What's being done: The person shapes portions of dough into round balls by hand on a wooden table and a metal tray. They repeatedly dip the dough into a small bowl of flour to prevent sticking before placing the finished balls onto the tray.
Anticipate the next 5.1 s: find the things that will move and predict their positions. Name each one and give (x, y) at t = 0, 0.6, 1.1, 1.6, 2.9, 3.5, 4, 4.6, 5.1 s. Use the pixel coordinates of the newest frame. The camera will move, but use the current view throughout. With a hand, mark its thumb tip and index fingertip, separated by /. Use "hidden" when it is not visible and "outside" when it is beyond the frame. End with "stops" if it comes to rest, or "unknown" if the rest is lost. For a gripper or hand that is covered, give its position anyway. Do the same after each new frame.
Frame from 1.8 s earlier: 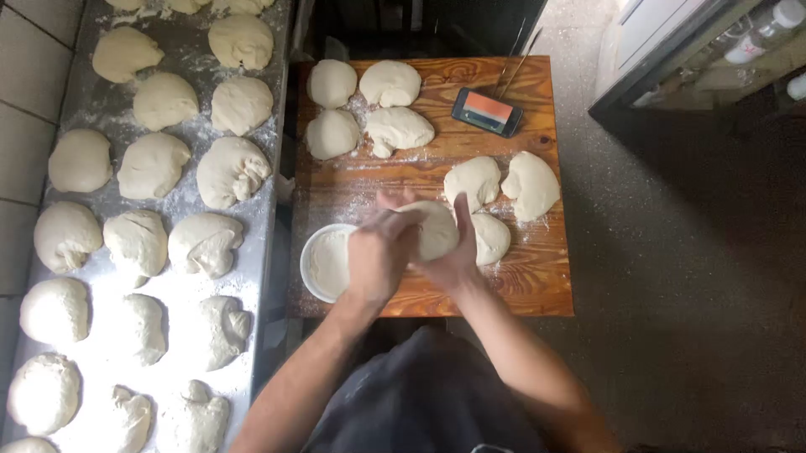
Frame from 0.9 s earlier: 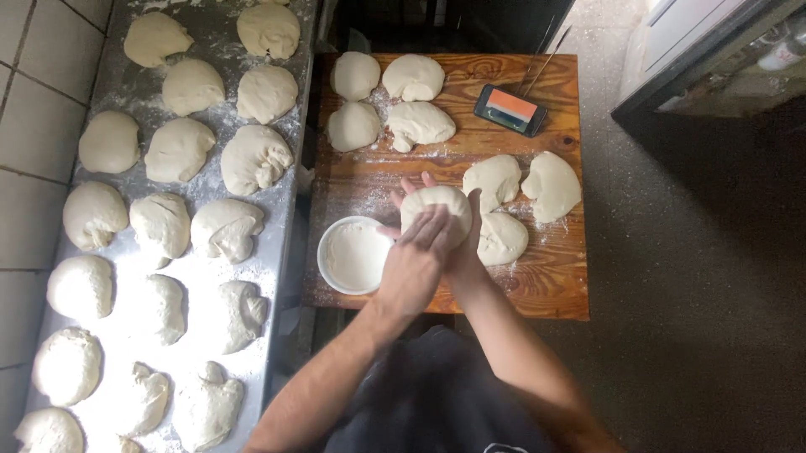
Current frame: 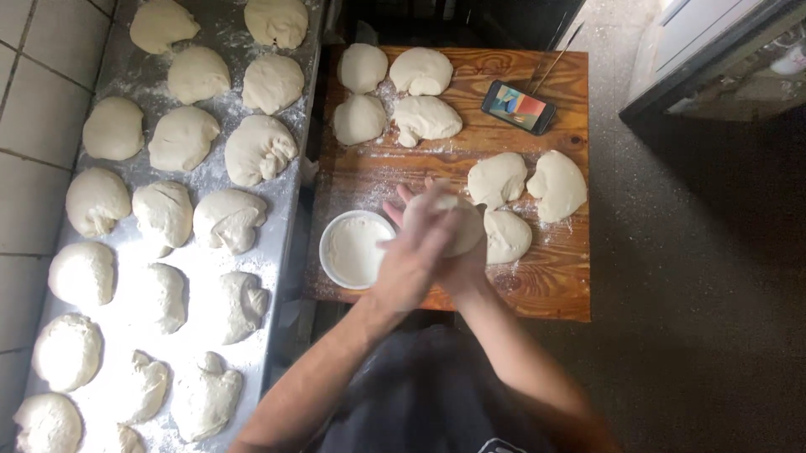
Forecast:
dough ball: (446, 224) (454, 227) (446, 219) (441, 211) (376, 252) (372, 246) (382, 238) outside outside
left hand: (458, 236)/(461, 204) (442, 236)/(447, 223) (445, 231)/(451, 221) (444, 232)/(456, 222) (329, 236)/(281, 198) (303, 267)/(315, 258) (311, 315)/(327, 301) outside outside
right hand: (476, 192)/(426, 183) (506, 188)/(443, 181) (499, 192)/(445, 167) (453, 172)/(420, 165) (401, 199)/(339, 219) (347, 241)/(367, 228) (358, 241)/(362, 230) outside outside

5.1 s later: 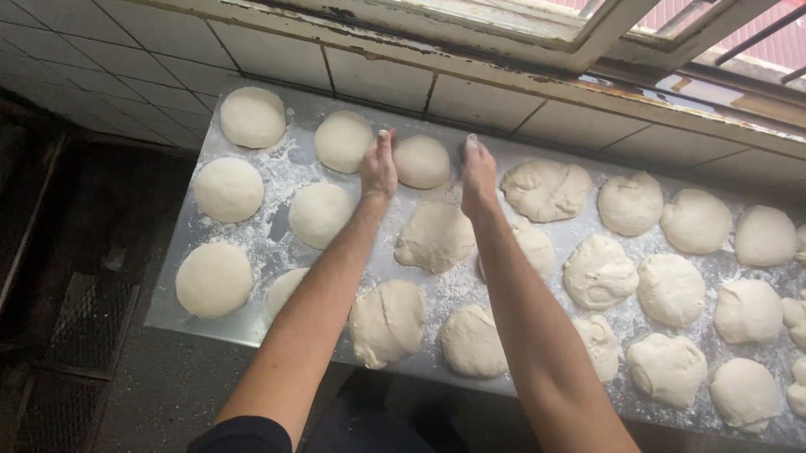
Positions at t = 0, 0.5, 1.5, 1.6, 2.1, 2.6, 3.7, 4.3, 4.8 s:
dough ball: (435, 235) (435, 235) (459, 237) (461, 235) (566, 243) outside outside outside outside
left hand: (384, 135)/(400, 132) (401, 102)/(431, 107) (431, 208)/(462, 206) (425, 201)/(461, 211) (562, 236)/(572, 217) outside outside outside outside
right hand: (468, 137)/(465, 138) (474, 140)/(463, 147) (498, 235)/(483, 227) (497, 240)/(486, 231) (614, 290)/(564, 258) outside outside outside outside

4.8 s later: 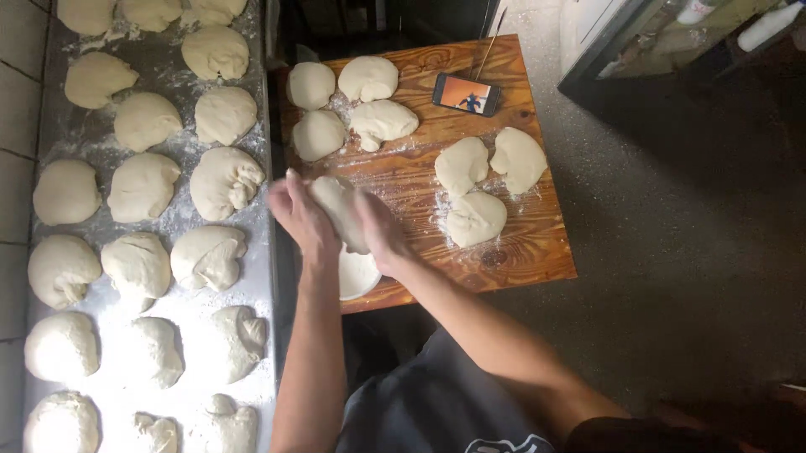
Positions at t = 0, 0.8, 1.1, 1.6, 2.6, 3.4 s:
dough ball: (339, 213) (315, 224) (321, 219) (310, 225) (344, 254) (387, 211)
left hand: (292, 175)/(303, 179) (269, 201)/(302, 173) (264, 198)/(317, 191) (244, 215)/(292, 196) (365, 257)/(359, 250) (377, 222)/(375, 197)
right hand: (361, 194)/(348, 203) (342, 191)/(335, 200) (321, 185)/(331, 172) (328, 185)/(332, 199) (399, 222)/(401, 222) (419, 189)/(366, 180)

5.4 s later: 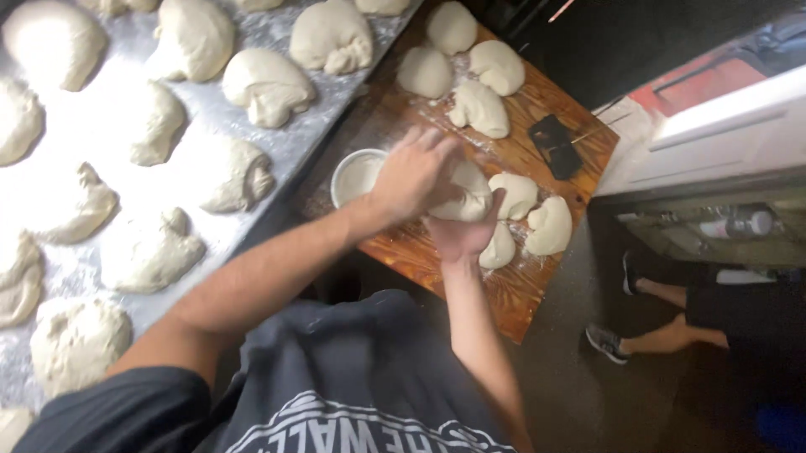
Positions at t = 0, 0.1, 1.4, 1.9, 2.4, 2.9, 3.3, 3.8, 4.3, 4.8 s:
left hand: (460, 195)/(465, 155) (454, 185)/(458, 177) (445, 200)/(454, 177) (456, 197)/(465, 188) (465, 214)/(482, 200) (472, 203)/(488, 175) (469, 199)/(486, 173) (461, 183)/(473, 163) (456, 182)/(471, 174) (453, 205)/(471, 188)
right hand: (505, 190)/(473, 161) (508, 189)/(493, 157) (503, 195)/(474, 155) (506, 194)/(481, 151) (480, 164)/(475, 144) (502, 193)/(475, 151) (505, 184)/(477, 148) (503, 184)/(478, 153) (519, 175)/(483, 137) (501, 169)/(471, 131)

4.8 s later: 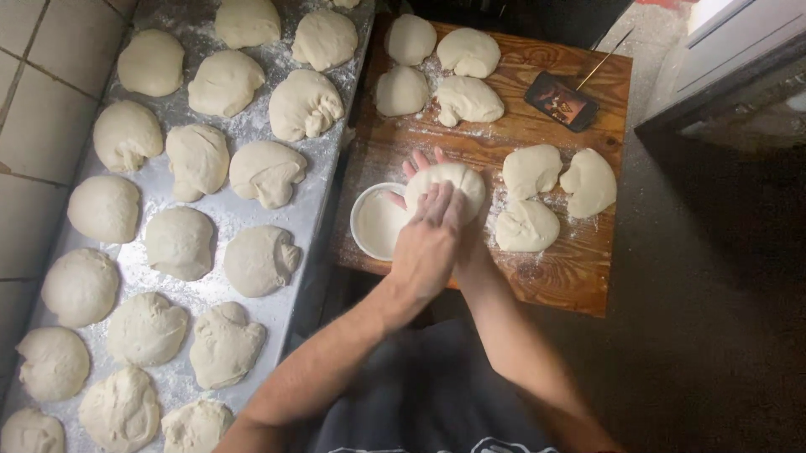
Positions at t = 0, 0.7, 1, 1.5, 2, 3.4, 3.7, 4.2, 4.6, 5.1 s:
dough ball: (445, 194) (456, 195) (457, 198) (456, 194) (433, 198) (389, 213) (336, 254) outside outside outside
left hand: (447, 221)/(457, 198) (447, 215)/(462, 195) (436, 195)/(443, 180) (447, 213)/(466, 192) (437, 209)/(444, 187) (378, 233)/(375, 231) (276, 346)/(273, 305) outside outside outside
right hand: (482, 166)/(440, 141) (500, 167)/(454, 132) (506, 173)/(459, 139) (502, 161)/(449, 130) (489, 165)/(424, 151) (371, 222)/(385, 209) (322, 257)/(309, 246) outside outside outside

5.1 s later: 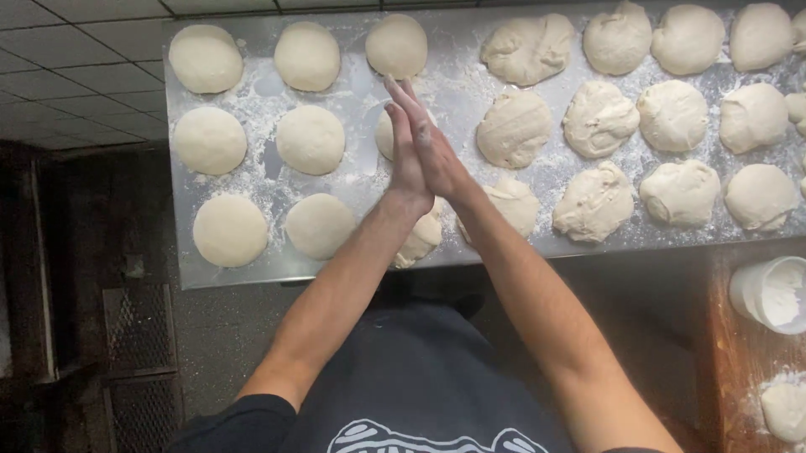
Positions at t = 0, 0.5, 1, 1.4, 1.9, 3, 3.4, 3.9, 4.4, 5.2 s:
dough ball: (422, 235) (422, 235) (411, 225) (440, 214) (495, 152) outside outside outside outside outside
left hand: (420, 95)/(408, 73) (417, 219)/(379, 180) (451, 261)/(378, 253) (396, 245)/(428, 199) (452, 160)/(486, 123) outside outside outside outside outside
right hand: (423, 118)/(391, 80) (441, 195)/(432, 185) (438, 233)/(428, 218) (471, 206)/(447, 201) (635, 197)/(621, 191) outside outside outside outside outside

